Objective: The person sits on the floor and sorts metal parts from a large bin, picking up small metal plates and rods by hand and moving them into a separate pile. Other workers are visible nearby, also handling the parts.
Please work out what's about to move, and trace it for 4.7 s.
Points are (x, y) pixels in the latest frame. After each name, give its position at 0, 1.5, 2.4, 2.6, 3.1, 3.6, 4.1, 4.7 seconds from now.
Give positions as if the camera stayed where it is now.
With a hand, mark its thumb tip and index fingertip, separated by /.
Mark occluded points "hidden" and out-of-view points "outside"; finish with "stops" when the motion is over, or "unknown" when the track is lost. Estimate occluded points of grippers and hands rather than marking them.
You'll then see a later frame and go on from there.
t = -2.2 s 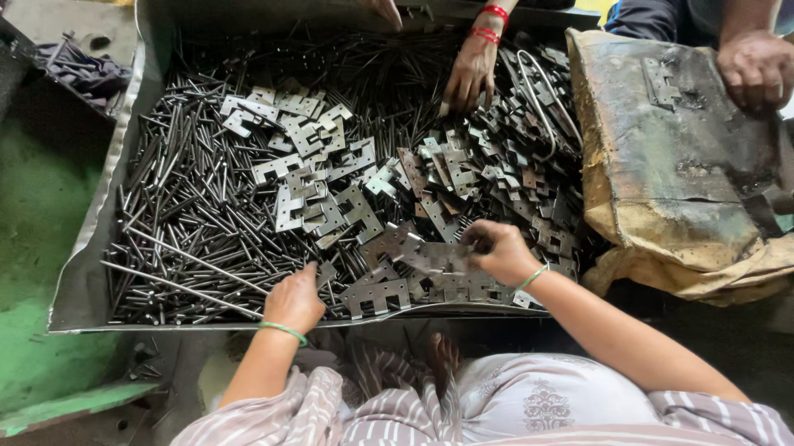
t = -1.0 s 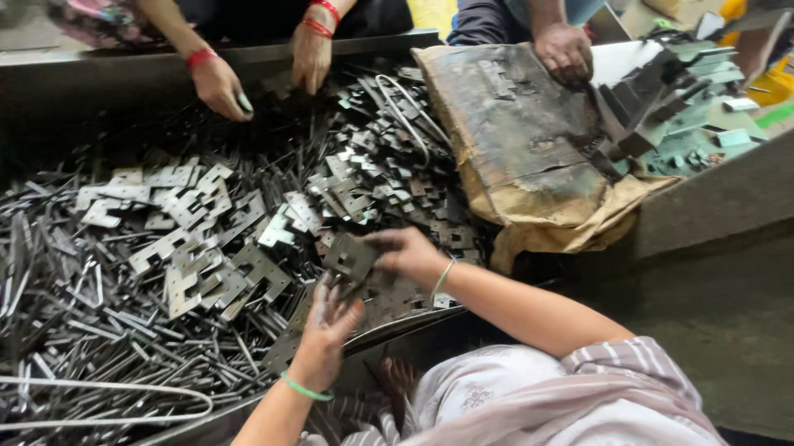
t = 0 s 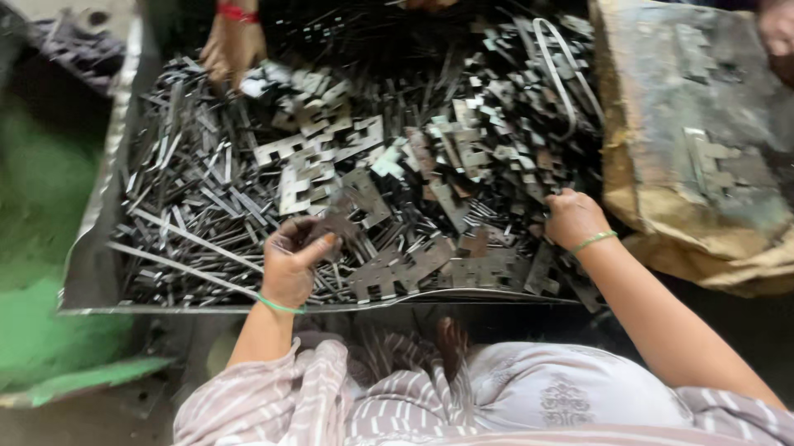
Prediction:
grey steel hinge plates: (335, 227) (650, 120) (713, 154) (713, 154) (713, 154) hidden hidden hidden
silver hinge plates: hidden (471, 245) (326, 214) (366, 222) (400, 214) (415, 244) (698, 105) (768, 147)
left hand: (329, 238)/(324, 218) (445, 276)/(440, 230) (333, 214)/(335, 193) (383, 224)/(370, 215) (399, 217)/(394, 207) (393, 212)/(424, 216) (344, 224)/(341, 207) (365, 224)/(374, 203)
right hand: (548, 219)/(556, 205) (634, 153)/(643, 135) (486, 243)/(474, 217) (486, 239)/(476, 220) (519, 200)/(509, 203) (435, 268)/(421, 219) (651, 141)/(672, 110) (507, 254)/(506, 232)

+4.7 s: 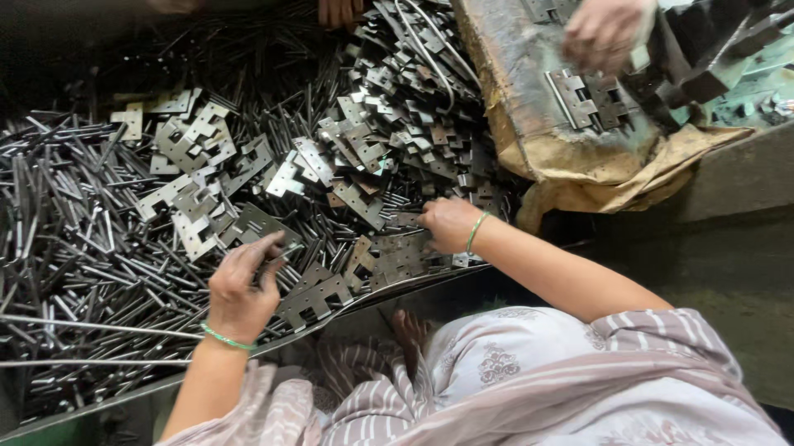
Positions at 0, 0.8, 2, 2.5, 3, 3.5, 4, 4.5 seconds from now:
notched steel hinge plates: (264, 232) (307, 246) (352, 200) (556, 82) (563, 107) (563, 107) (563, 107) hidden
grey steel hinge plates: hidden hidden hidden (314, 280) (231, 243) (324, 254) (314, 243) (346, 267)
left hand: (275, 265)/(276, 241) (305, 255)/(305, 232) (340, 248)/(349, 217) (306, 300)/(291, 272) (230, 260)/(222, 250) (319, 258)/(316, 249) (311, 245)/(305, 240) (312, 243)/(341, 233)
right hand: (433, 247)/(427, 226) (418, 227)/(412, 217) (392, 219)/(374, 180) (559, 113)/(556, 70) (413, 253)/(376, 240) (420, 231)/(401, 220) (427, 201)/(422, 188) (362, 275)/(335, 218)

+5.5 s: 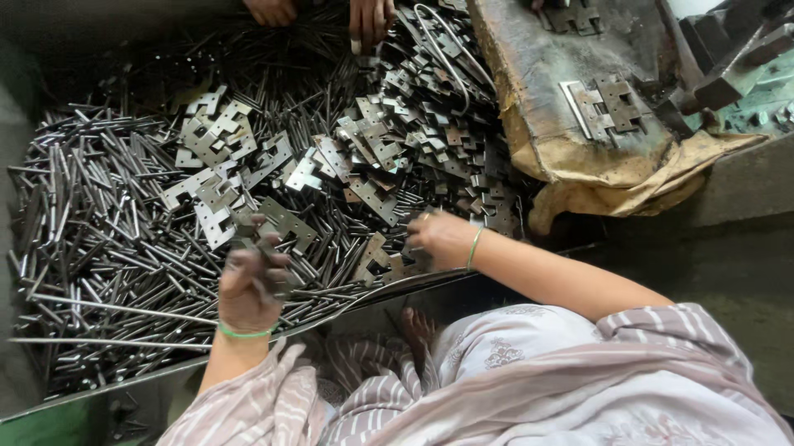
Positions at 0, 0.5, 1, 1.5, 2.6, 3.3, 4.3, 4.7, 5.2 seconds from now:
notched steel hinge plates: (263, 258) (364, 254) (347, 255) (329, 271) (594, 111) (594, 111) hidden hidden hidden
silver hinge plates: hidden hidden hidden hidden (320, 248) (344, 245) (389, 218) (593, 86) (624, 113)
left hand: (268, 246)/(278, 228) (360, 261)/(348, 253) (329, 263)/(330, 253) (306, 245)/(322, 231) (320, 248)/(316, 239) (338, 256)/(333, 243) (376, 258)/(352, 223) (288, 260)/(273, 237) (272, 247)/(269, 240)
right hand: (434, 264)/(408, 245) (441, 263)/(412, 252) (453, 245)/(416, 213) (389, 222)/(374, 195) (447, 214)/(429, 205) (429, 244)/(435, 226) (417, 221)/(397, 193) (592, 112)/(596, 71) (474, 250)/(465, 244)

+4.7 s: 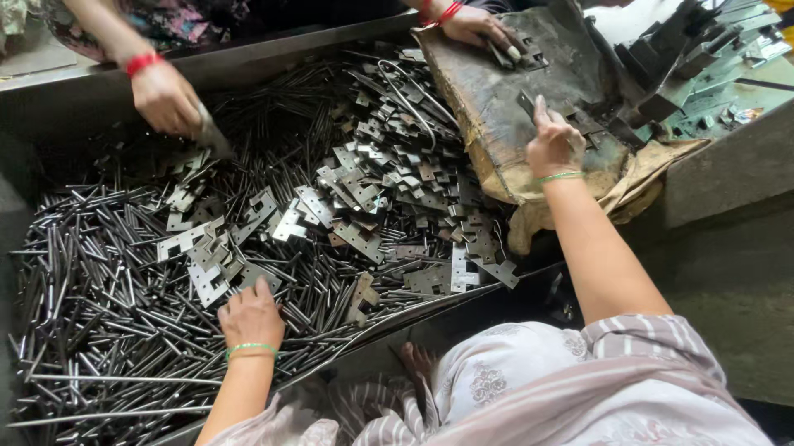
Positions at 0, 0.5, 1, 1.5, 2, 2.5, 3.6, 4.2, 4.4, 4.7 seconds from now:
silver hinge plates: (531, 109) (559, 131) (559, 131) (559, 131) hidden hidden hidden hidden hidden hidden
shiny hinge plates: hidden hidden (418, 283) (413, 219) (319, 296) (394, 208) (515, 127) (526, 131) stops
grey steel hinge plates: hidden hidden hidden hidden hidden hidden hidden hidden (260, 352) (131, 391)
left hand: (276, 306)/(259, 285) (257, 295)/(253, 289) (270, 293)/(259, 272) (244, 312)/(244, 309) (291, 278)/(326, 274) (247, 286)/(225, 247) (320, 330)/(279, 288) (311, 339)/(275, 305) (276, 342)/(263, 319) (149, 382)/(154, 340)
right hand: (539, 130)/(535, 94) (455, 271)/(446, 267) (436, 279)/(420, 274) (418, 225)/(409, 205) (351, 310)/(315, 268) (415, 221)/(401, 197) (529, 152)/(522, 114) (417, 194)/(415, 188) (424, 191)/(425, 192) (405, 230)/(392, 205)

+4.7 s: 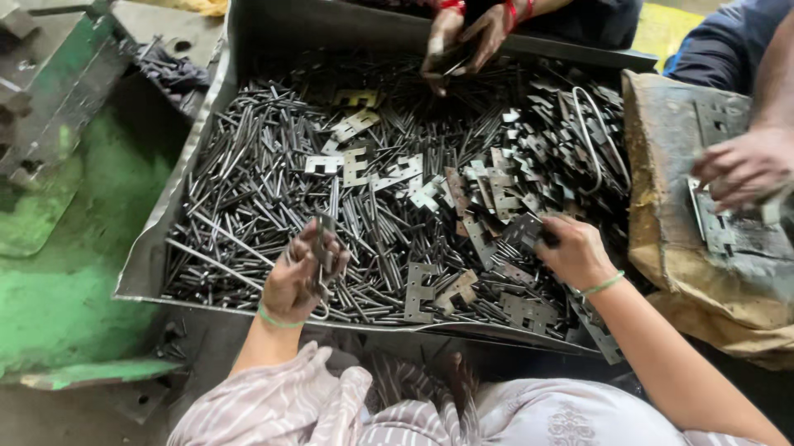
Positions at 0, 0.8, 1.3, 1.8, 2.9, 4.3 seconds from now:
grey steel hinge plates: (323, 254) (373, 268) (416, 262) (578, 206) (736, 243) hidden
notched steel hinge plates: hidden hidden hidden hidden (426, 277) (521, 242)
left hand: (311, 255)/(323, 226) (360, 262)/(366, 258) (411, 242)/(423, 229) (429, 298)/(433, 246) (409, 286)/(409, 275) (433, 172)/(392, 136)
right hand: (539, 247)/(540, 220) (530, 308)/(518, 288) (493, 260)/(488, 232) (590, 235)/(590, 206) (482, 294)/(468, 284) (539, 260)/(535, 232)

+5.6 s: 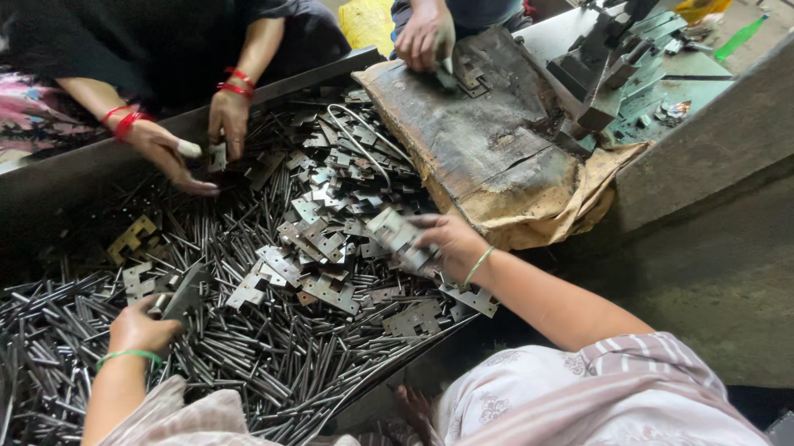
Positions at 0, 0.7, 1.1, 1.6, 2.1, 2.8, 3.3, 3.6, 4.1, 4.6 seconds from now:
notched steel hinge plates: (401, 239) (482, 159) (482, 159) hidden hidden hidden hidden hidden hidden hidden
brownish steel hinge plates: hidden (276, 392) (275, 418) outside (264, 384) (263, 387) (464, 127) (458, 168) stops
grey hinge leaf: hidden hidden hidden hidden hidden hidden (326, 370) (317, 355) (175, 417) (306, 374)
silver hinge leaf: hidden hidden hidden hidden hidden hidden hidden hidden (341, 252) (349, 286)
left hand: (179, 327)/(160, 300) (280, 397)/(283, 374) (279, 393)/(277, 384) outside/(115, 429) (277, 390)/(265, 383) (244, 351)/(280, 332) (312, 381)/(327, 358) (306, 385)/(311, 360) (198, 412)/(175, 368) (298, 369)/(288, 360)
right hand: (420, 244)/(403, 222) (433, 186)/(420, 165) (387, 255)/(351, 242) (366, 320)/(351, 303) (361, 329)/(351, 323) (305, 371)/(254, 340) (481, 150)/(476, 113) (383, 228)/(366, 211) (356, 269)/(340, 256) (352, 280)/(344, 271)

